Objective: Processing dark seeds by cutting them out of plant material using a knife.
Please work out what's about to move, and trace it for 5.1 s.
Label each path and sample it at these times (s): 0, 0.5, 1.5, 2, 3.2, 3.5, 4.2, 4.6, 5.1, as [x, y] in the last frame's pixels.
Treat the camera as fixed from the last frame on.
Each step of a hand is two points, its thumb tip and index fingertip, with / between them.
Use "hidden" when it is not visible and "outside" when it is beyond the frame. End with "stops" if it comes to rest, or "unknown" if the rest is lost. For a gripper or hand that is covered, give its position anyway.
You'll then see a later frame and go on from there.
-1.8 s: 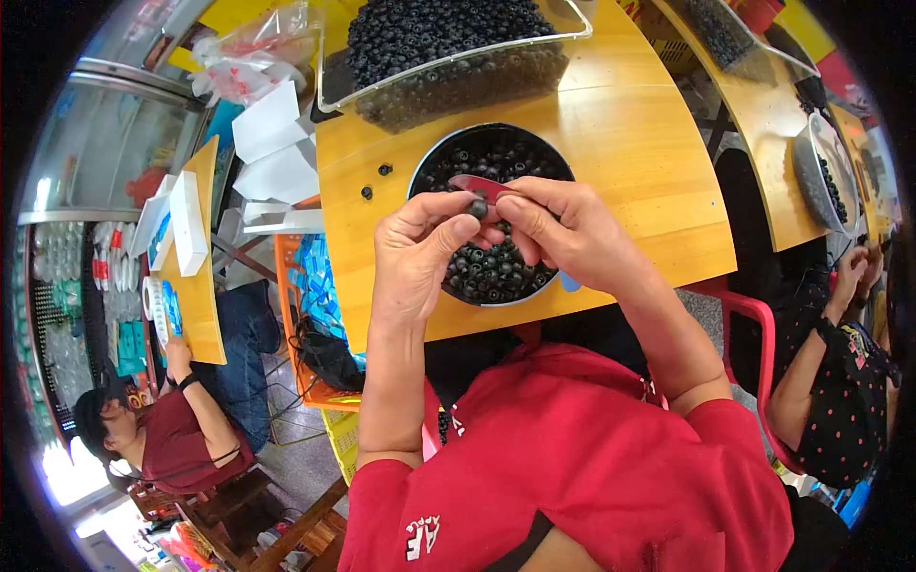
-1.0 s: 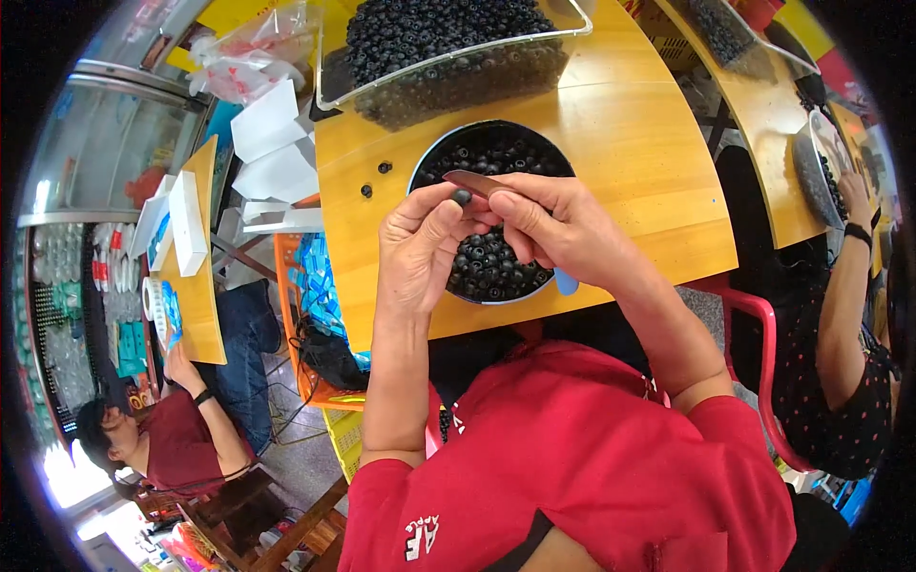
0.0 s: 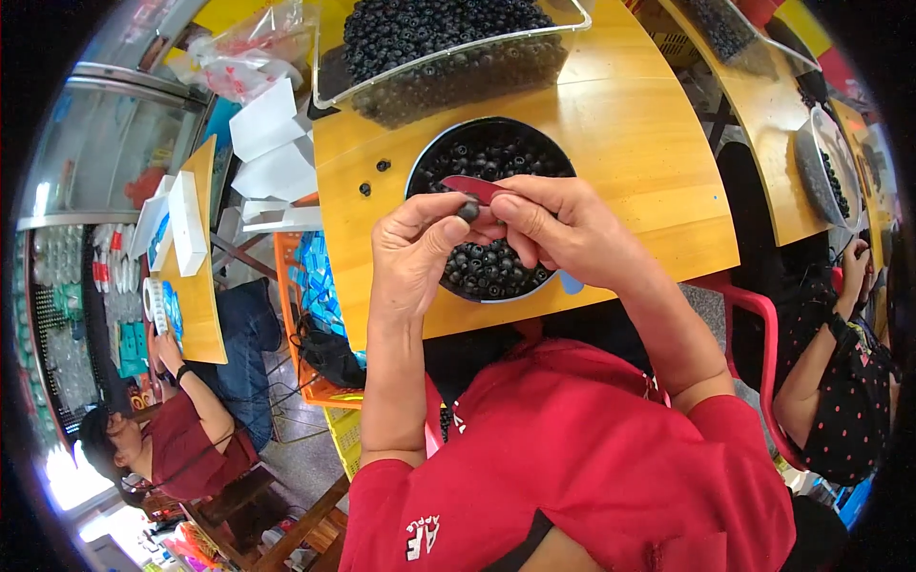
dark round seed: [468, 212] [461, 219] [461, 205] [463, 208] [463, 194] [460, 190] [466, 194] stops
left hand: [457, 220]/[465, 196] [451, 238]/[456, 195] [446, 215]/[451, 189] [444, 215]/[452, 189] [451, 202]/[463, 175] [447, 200]/[453, 169] [461, 198]/[455, 173] [467, 208]/[466, 198] [465, 211]/[461, 193]
right hand: [502, 199]/[478, 203] [523, 195]/[486, 172] [495, 203]/[461, 177] [500, 204]/[463, 182] [498, 192]/[472, 162] [499, 194]/[476, 163] [490, 194]/[474, 178] [491, 199]/[475, 180] [493, 195]/[477, 187]

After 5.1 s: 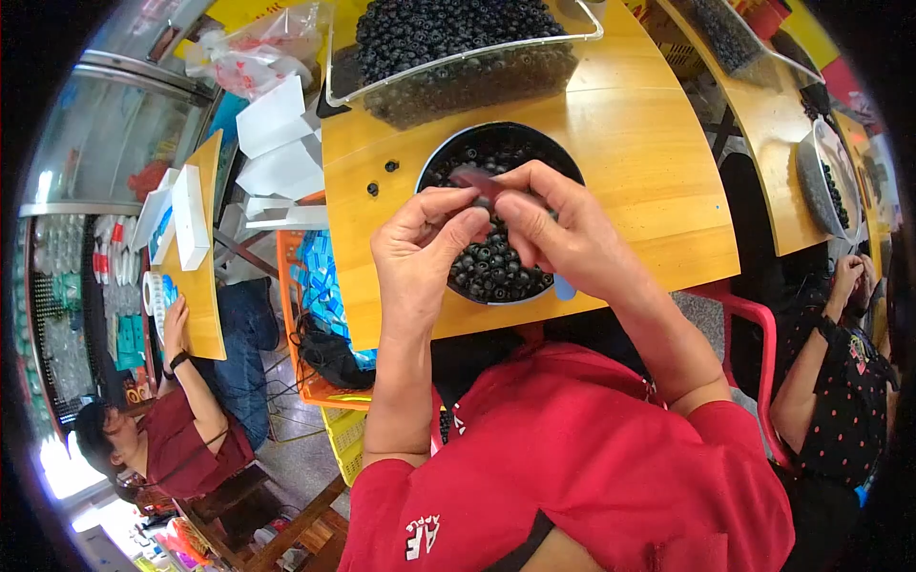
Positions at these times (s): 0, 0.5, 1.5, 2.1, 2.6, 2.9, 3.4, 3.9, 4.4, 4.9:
small knife with blue handle: [510, 194] [513, 201] [513, 207] [520, 193] [519, 197] [514, 197] [559, 164] [558, 178] [581, 170] [582, 175]
dark round seed: [481, 203] [474, 204] [477, 208] [471, 202] [474, 200] [479, 210] [334, 177] [365, 189] stops
left hand: [476, 214]/[472, 196] [466, 213]/[465, 192] [479, 225]/[464, 193] [475, 216]/[465, 188] [467, 208]/[463, 178] [457, 218]/[467, 186] [337, 186]/[338, 168] [367, 195]/[361, 182] [362, 186]/[362, 178] [481, 197]/[477, 188]
right hand: [504, 199]/[488, 191] [506, 200]/[490, 193] [509, 211]/[491, 185] [516, 194]/[495, 185] [514, 200]/[494, 187] [510, 200]/[493, 183] [562, 171]/[542, 161] [562, 180]/[541, 178] [580, 168]/[561, 165] [586, 176]/[562, 172]

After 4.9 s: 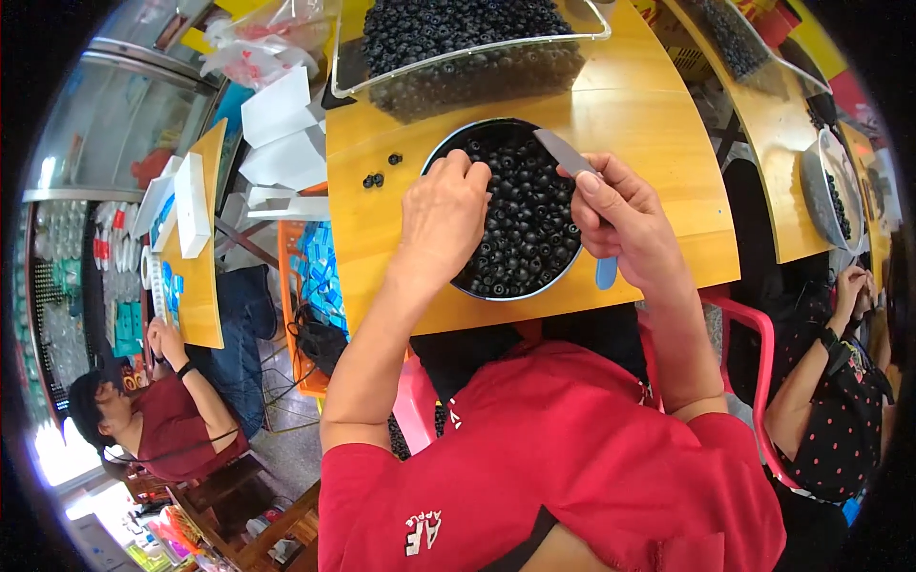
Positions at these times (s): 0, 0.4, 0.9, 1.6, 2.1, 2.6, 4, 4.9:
small knife with blue handle: [585, 173] [583, 169] [548, 177] [546, 180] [547, 177] [524, 185] [516, 193] [518, 195]
dark round seed: hidden [500, 178] [505, 195] [497, 195] [492, 190] [482, 188] [483, 194] [488, 211]
left hand: [484, 192]/[481, 183] [494, 192]/[496, 168] [497, 209]/[494, 181] [490, 213]/[484, 183] [484, 201]/[495, 177] [462, 190]/[481, 174] [461, 193]/[485, 185] [471, 221]/[484, 201]
right hand: [590, 174]/[565, 170] [584, 172]/[559, 171] [527, 182]/[517, 177] [522, 200]/[517, 183] [521, 192]/[515, 173] [535, 193]/[506, 147] [522, 201]/[489, 164] [522, 199]/[486, 175]

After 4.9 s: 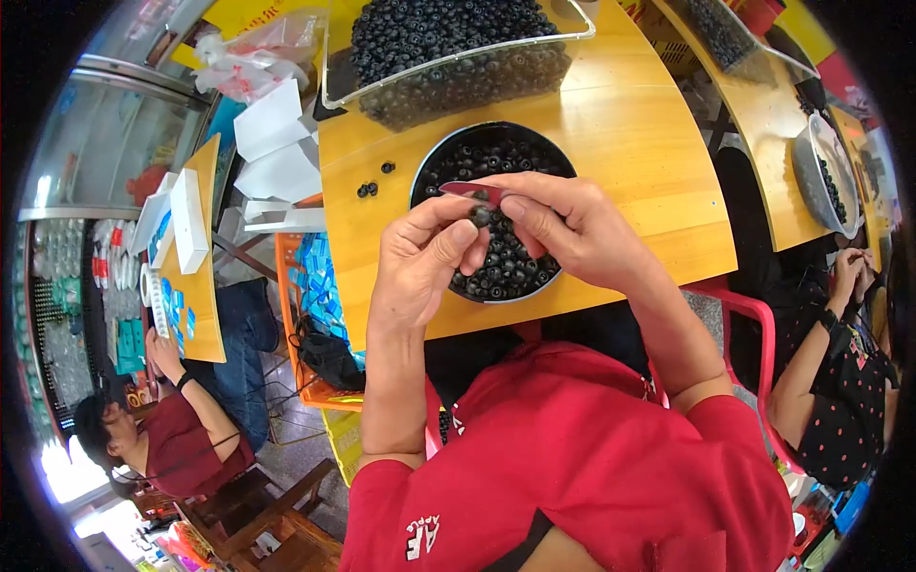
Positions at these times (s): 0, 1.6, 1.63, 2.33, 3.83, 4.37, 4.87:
dark round seed: [481, 216] [477, 204] [478, 204] [469, 208] [466, 207] stops
left hand: [465, 227]/[477, 207] [462, 219]/[472, 193] [463, 216]/[472, 191] [456, 208]/[471, 187] [447, 209]/[469, 191] [452, 204]/[465, 183] [462, 214]/[445, 189]
right hand: [513, 202]/[477, 181] [515, 198]/[480, 178] [514, 198]/[479, 176] [507, 207]/[477, 179] [521, 185]/[484, 164] [506, 202]/[474, 173] [503, 205]/[477, 192]

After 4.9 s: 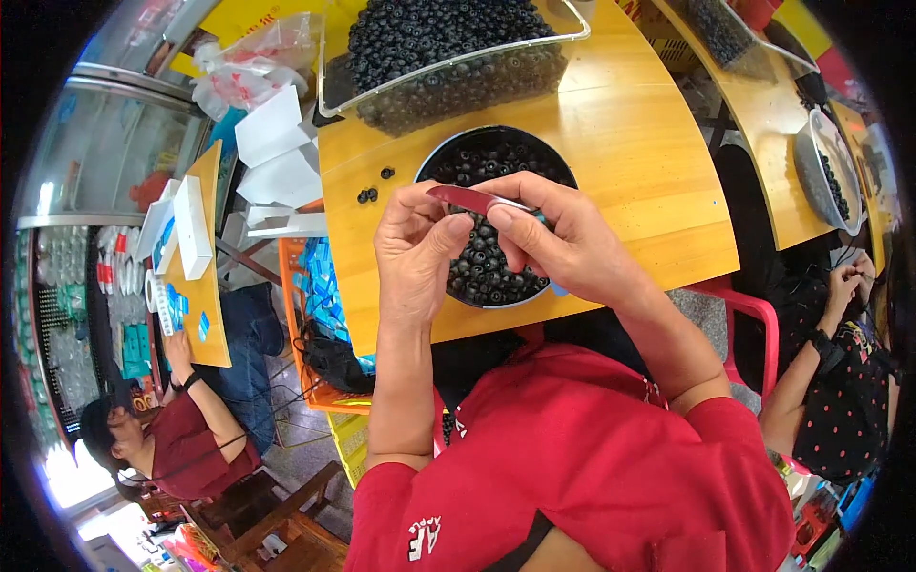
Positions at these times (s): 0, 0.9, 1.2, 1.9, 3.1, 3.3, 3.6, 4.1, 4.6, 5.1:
small knife with blue handle: [495, 204] [497, 203] [506, 192] [506, 203] [518, 186] [535, 178] [539, 176] [552, 171] [546, 184] [513, 180]
dark round seed: [458, 212] [462, 207] [467, 199] [466, 214] [387, 190] [355, 205] [371, 201] stops
left hand: [459, 219]/[442, 195] [452, 211]/[442, 201] [460, 211]/[450, 193] [462, 226]/[449, 204] [394, 198]/[385, 176] [358, 211]/[346, 198] [371, 211]/[360, 194] [365, 205]/[355, 189] [469, 221]/[473, 209] [474, 206]/[470, 181]
right hand: [499, 210]/[473, 197] [498, 207]/[472, 192] [505, 200]/[478, 183] [505, 208]/[471, 197] [523, 191]/[500, 194] [545, 184]/[520, 183] [546, 182]/[523, 182] [560, 177]/[537, 177] [556, 187]/[533, 187] [511, 190]/[491, 199]

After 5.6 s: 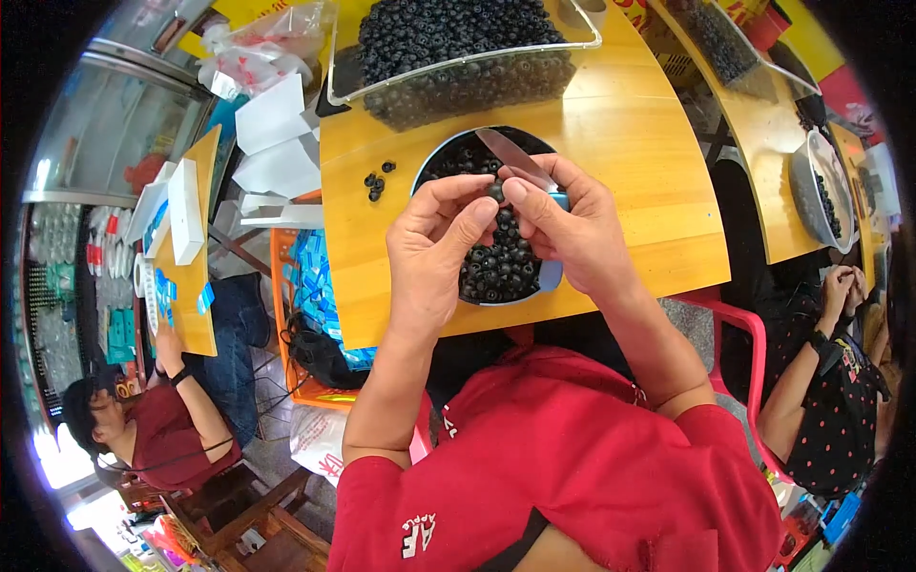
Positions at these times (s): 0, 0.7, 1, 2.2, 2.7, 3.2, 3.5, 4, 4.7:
small knife with blue handle: [535, 176] [519, 196] [521, 184] [519, 193] [520, 184] [519, 190] [520, 185] stops
dark round seed: [497, 190] [484, 196] [488, 189] [482, 195] [485, 187] [491, 196] [487, 191] [483, 183] [476, 180]
left hand: [490, 205]/[491, 178] [479, 202]/[474, 185] [477, 199]/[480, 182] [472, 205]/[470, 181] [485, 200]/[480, 173] [489, 208]/[481, 189] [484, 207]/[480, 185] [479, 200]/[474, 177] [469, 197]/[462, 172]
right hand: [516, 179]/[508, 173] [522, 199]/[501, 177] [524, 197]/[508, 191] [523, 196]/[500, 185] [527, 187]/[507, 175] [523, 197]/[509, 201] [524, 191]/[508, 194] [520, 191]/[503, 186] [514, 185]/[492, 174]

